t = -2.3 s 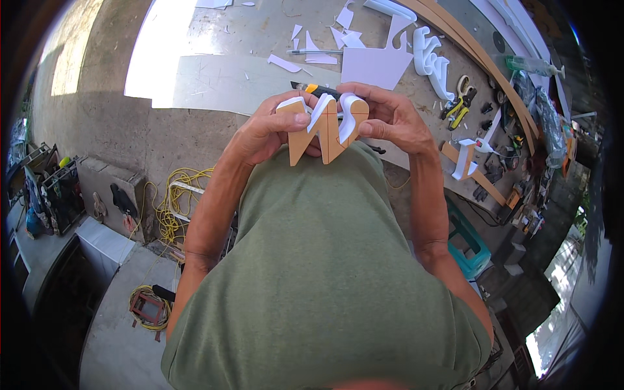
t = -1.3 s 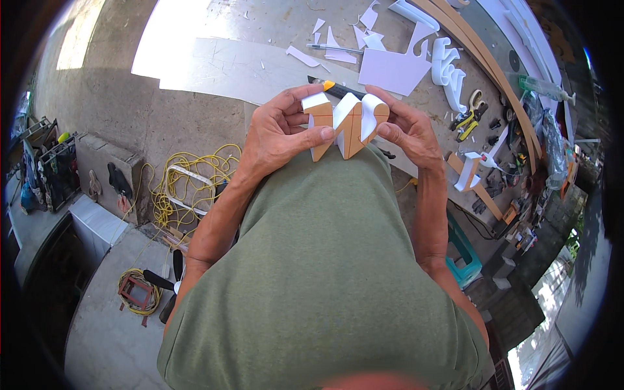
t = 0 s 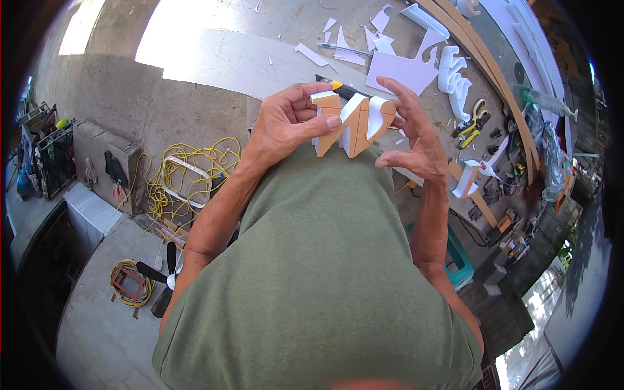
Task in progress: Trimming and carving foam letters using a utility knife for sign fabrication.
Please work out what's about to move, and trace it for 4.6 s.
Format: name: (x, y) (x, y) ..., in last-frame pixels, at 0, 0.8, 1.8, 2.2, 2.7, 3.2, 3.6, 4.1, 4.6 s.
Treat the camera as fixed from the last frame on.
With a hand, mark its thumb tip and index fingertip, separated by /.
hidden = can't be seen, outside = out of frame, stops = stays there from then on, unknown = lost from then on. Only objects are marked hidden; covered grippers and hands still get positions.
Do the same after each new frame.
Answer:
left hand: (335, 120)/(330, 88) (336, 114)/(329, 91) (338, 113)/(332, 89) (343, 139)/(333, 90) (341, 149)/(327, 82) (336, 135)/(328, 84) (330, 133)/(326, 85) stops
right hand: (378, 163)/(385, 84) (346, 158)/(380, 88) (348, 155)/(385, 87) (354, 169)/(388, 98) (391, 125)/(390, 95) (374, 150)/(385, 93) (384, 146)/(386, 95) (378, 152)/(383, 98) (381, 148)/(381, 100)

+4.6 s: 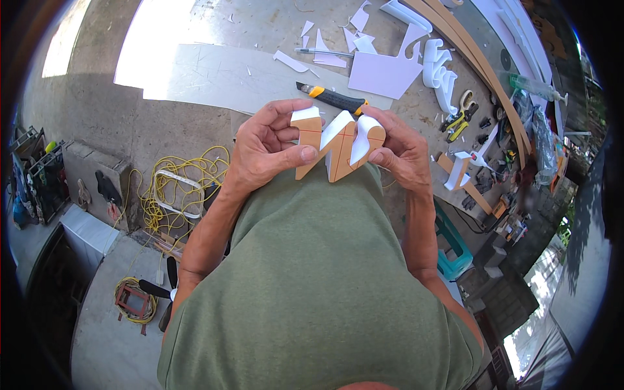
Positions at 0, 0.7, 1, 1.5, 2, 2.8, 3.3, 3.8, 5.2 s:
3D letter W with brown face and white sides: (337, 142) (323, 126) (316, 118) (325, 118) (342, 125) (344, 124) (351, 119) (347, 112) (338, 155)
left hand: (313, 150)/(307, 101) (299, 123)/(300, 94) (285, 107)/(296, 94) (301, 104)/(303, 93) (323, 119)/(312, 86) (326, 123)/(312, 94) (300, 121)/(314, 119) (299, 125)/(316, 111) (308, 166)/(308, 112)
right hand: (367, 157)/(365, 107) (378, 118)/(358, 99) (368, 98)/(346, 98) (366, 103)/(353, 103) (383, 119)/(367, 98) (387, 118)/(369, 105) (397, 119)/(379, 99) (393, 114)/(376, 89) (379, 152)/(369, 115)

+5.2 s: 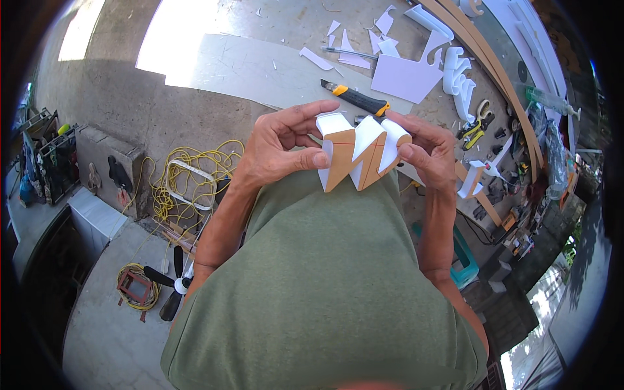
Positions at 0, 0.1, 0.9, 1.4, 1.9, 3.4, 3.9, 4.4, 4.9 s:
3D letter W with brown face and white sides: (362, 150) (361, 149) (358, 122) (352, 111) (339, 95) (355, 28) stops
dark gray sanding stick: hidden hidden hidden (399, 132) (399, 132) (376, 121) (384, 123) (398, 91) (385, 95)
left hand: (332, 158)/(334, 107) (342, 160)/(334, 112) (345, 112)/(338, 115) (335, 108)/(330, 101) (310, 92)/(313, 84) (261, 93)/(245, 94) (277, 89)/(269, 73) (284, 86)/(273, 71) (288, 82)/(276, 61)
right hand: (400, 151)/(392, 115) (399, 150)/(391, 114) (392, 106)/(379, 107) (386, 94)/(375, 91) (369, 72)/(356, 67) (377, 116)/(386, 101) (391, 136)/(393, 116) (397, 102)/(404, 87) (348, 101)/(350, 83)

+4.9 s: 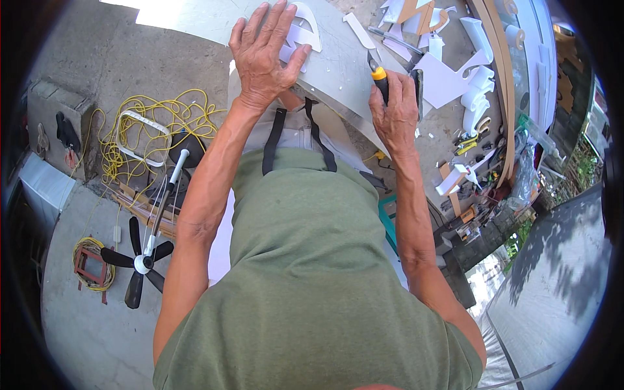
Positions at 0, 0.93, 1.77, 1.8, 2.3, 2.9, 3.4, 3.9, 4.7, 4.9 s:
yellow and black utility knife: (379, 77) (334, 41) (335, 40) (335, 40) (335, 42) (336, 51) (335, 48) (335, 52) (334, 56) (335, 57)
right hand: (376, 87)/(386, 69) (332, 57)/(343, 56) (332, 57)/(343, 60) (332, 57)/(343, 60) (332, 59)/(344, 61) (333, 66)/(344, 67) (334, 65)/(348, 69) (333, 71)/(345, 74) stops

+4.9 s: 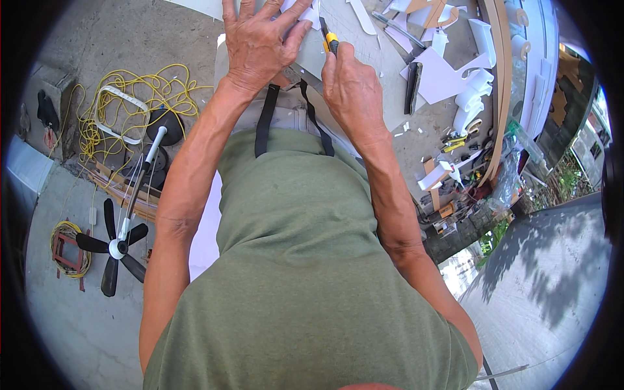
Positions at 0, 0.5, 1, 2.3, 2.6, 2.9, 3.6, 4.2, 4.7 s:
yellow and black utility knife: (331, 41) (331, 44) (331, 46) (333, 60) (342, 62) (337, 57) (336, 42) (333, 27) (332, 47)
right hand: (327, 60)/(339, 63) (326, 63)/(338, 65) (326, 65)/(338, 67) (328, 73)/(337, 73) (333, 75)/(343, 74) (326, 69)/(339, 71) (326, 58)/(339, 59) (323, 43)/(338, 47) (320, 66)/(333, 68)

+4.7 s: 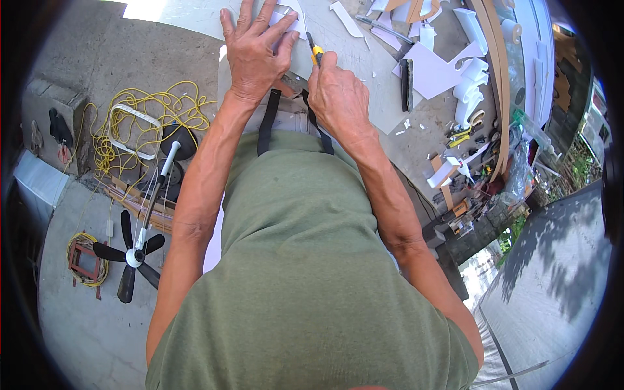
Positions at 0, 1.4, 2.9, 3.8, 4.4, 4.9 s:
flat white foam letter W: (291, 21) (267, 21) (345, 100) (345, 82) (346, 81) (359, 89)
yellow and black utility knife: (317, 53) (392, 90) stops
dark gray sanding stick: (407, 85) (399, 81) (392, 103) (407, 104) (390, 89) (393, 67)
left hand: (294, 35)/(296, 14) (274, 30)/(244, 4) (363, 89)/(367, 83) (363, 74)/(360, 66) (371, 76)/(368, 61) (383, 86)/(381, 72)
right hand: (313, 72)/(326, 73) (415, 70)/(409, 61) (408, 96)/(394, 69) (420, 106)/(409, 61) (390, 122)/(402, 80) (397, 111)/(406, 67)

